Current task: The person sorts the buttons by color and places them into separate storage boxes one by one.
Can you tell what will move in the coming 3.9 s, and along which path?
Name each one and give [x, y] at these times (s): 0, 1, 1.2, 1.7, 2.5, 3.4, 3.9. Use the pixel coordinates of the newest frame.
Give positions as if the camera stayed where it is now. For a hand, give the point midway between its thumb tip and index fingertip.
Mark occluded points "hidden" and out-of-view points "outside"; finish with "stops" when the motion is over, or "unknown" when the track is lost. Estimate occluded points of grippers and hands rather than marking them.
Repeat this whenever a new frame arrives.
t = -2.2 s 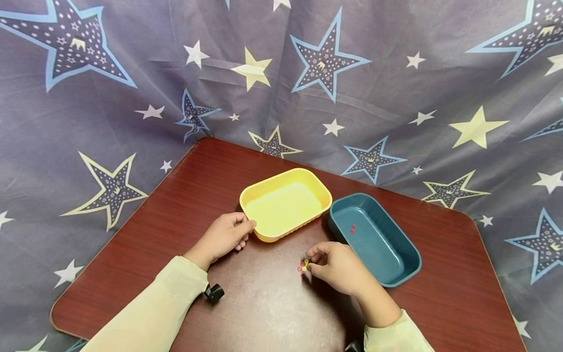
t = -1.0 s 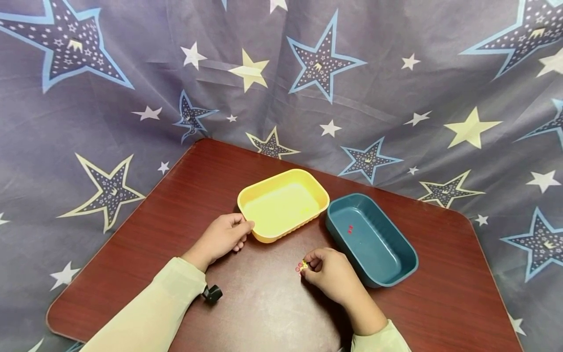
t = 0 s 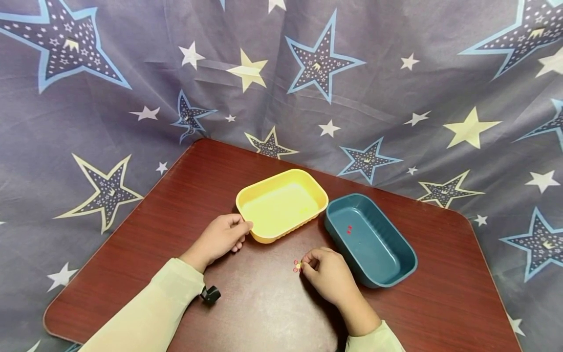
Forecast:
small yellow button: hidden hidden hidden [305, 262] [306, 261] [309, 255] [312, 248]
right hand: [299, 266] [299, 266] [299, 266] [302, 264] [304, 263] [306, 256] [310, 249]

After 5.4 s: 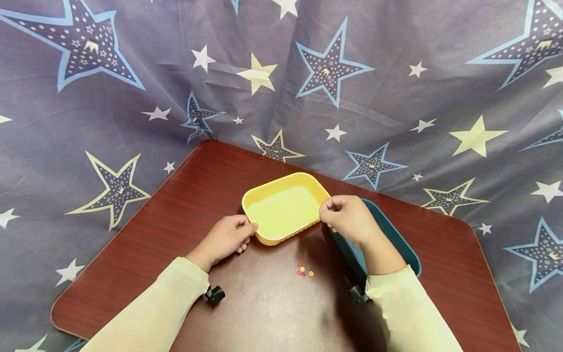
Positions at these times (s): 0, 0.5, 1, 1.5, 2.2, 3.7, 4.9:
small yellow button: [320, 214] [316, 205] [314, 202] hidden hidden hidden hidden
right hand: [315, 214] [311, 204] [310, 201] [308, 201] [310, 222] [307, 274] [306, 274]

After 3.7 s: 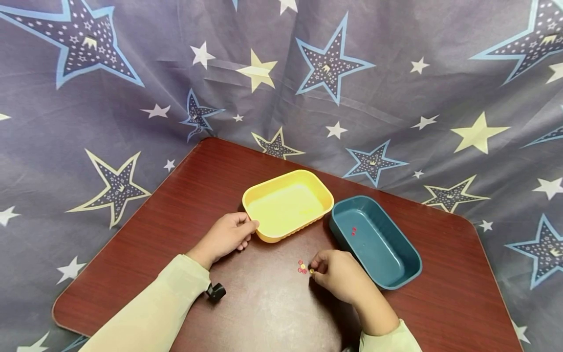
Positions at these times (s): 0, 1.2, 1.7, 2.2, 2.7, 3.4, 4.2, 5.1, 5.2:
small yellow button: [311, 271] [311, 270] [312, 269] [313, 268] [312, 266] [312, 266] [312, 253] [319, 232] [320, 229]
right hand: [308, 272] [307, 272] [310, 270] [309, 267] [308, 266] [309, 266] [308, 254] [315, 232] [316, 229]

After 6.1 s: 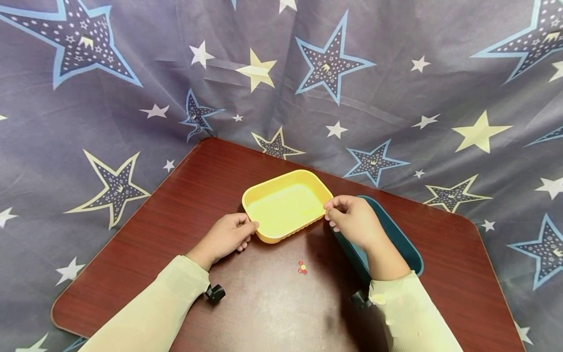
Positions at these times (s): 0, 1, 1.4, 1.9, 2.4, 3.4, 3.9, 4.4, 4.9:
small yellow button: [326, 210] [322, 196] [321, 193] hidden hidden hidden hidden hidden hidden
right hand: [321, 209] [316, 194] [315, 192] [314, 195] [317, 199] [312, 236] [306, 262] [300, 273] [298, 272]

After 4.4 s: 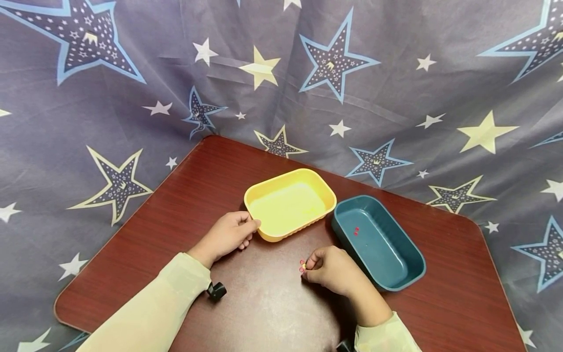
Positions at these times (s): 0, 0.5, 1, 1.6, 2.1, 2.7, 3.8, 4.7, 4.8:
small red button: [305, 271] [305, 271] [305, 270] [304, 271] [304, 272] [304, 270] [323, 262] [355, 240] [357, 238]
right hand: [301, 272] [300, 271] [301, 273] [302, 275] [301, 275] [302, 275] [320, 262] [350, 238] [352, 236]

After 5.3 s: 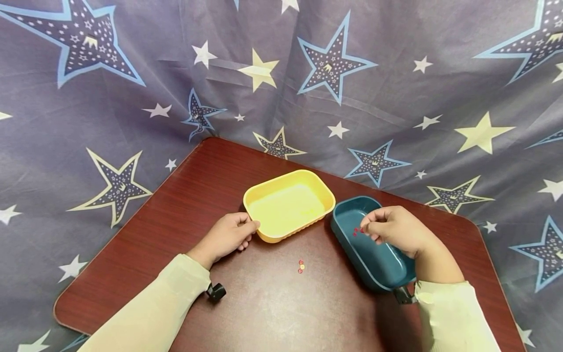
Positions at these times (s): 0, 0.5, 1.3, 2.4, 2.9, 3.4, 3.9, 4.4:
right hand: [357, 228] [357, 221] [355, 227] [358, 225] [356, 228] [337, 240] [318, 257] [305, 265]

